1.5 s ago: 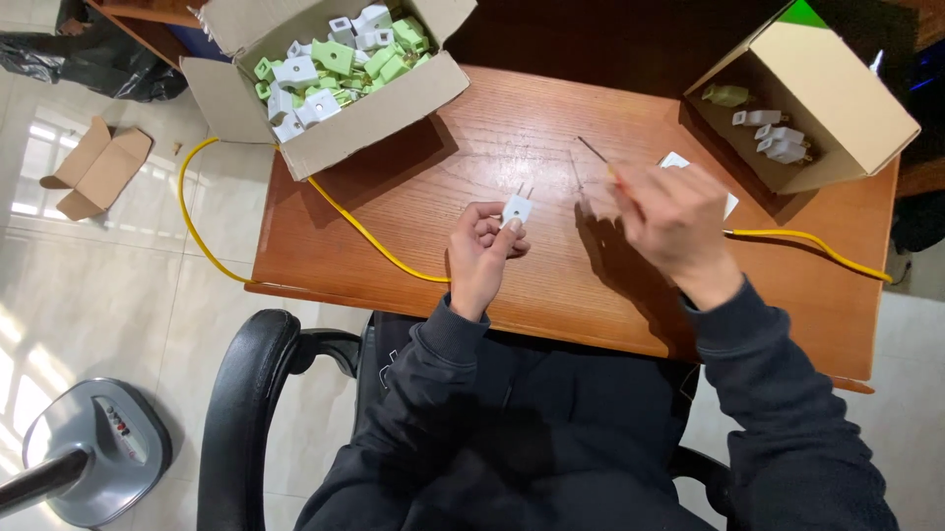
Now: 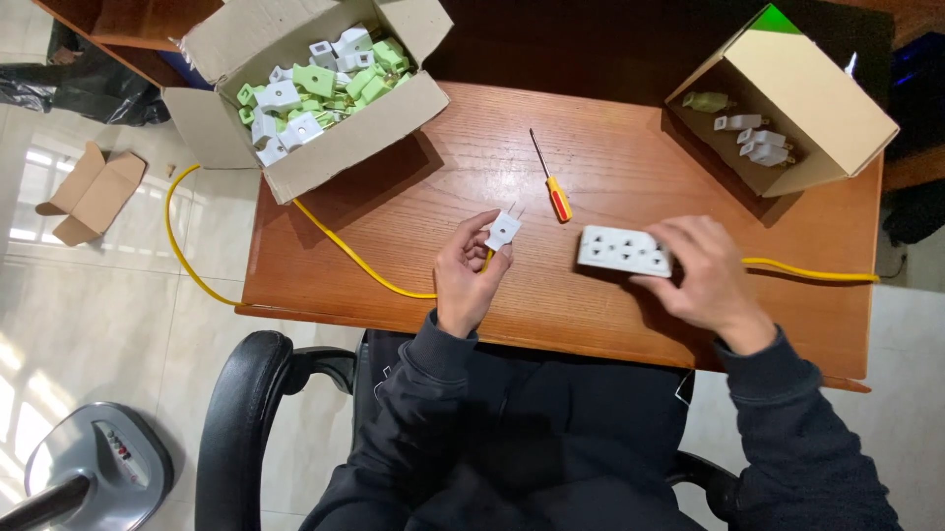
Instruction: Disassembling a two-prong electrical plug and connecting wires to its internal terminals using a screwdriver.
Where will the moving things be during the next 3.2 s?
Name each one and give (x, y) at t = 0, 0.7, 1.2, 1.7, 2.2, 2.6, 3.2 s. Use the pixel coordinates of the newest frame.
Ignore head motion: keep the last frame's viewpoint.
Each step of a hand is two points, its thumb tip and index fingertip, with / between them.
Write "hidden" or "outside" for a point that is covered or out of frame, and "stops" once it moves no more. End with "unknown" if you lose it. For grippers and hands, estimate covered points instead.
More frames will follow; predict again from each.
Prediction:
white two-prong plug with yellow cable: (503, 230) (522, 246) (541, 247) (539, 245) (538, 243) (538, 243) (531, 236)
white power strip: (626, 251) (571, 252) (572, 249) (573, 248) (572, 248) (572, 247) (565, 240)
left hand: (506, 248)/(494, 213) (514, 258)/(520, 236) (523, 253)/(532, 236) (527, 259)/(540, 242) (530, 303)/(542, 302) (507, 270)/(501, 233) (530, 244)/(534, 223)
right hand: (631, 277)/(646, 233) (575, 277)/(584, 229) (575, 275)/(583, 225) (574, 274)/(582, 225) (574, 273)/(583, 224) (576, 272)/(583, 224) (570, 261)/(576, 215)

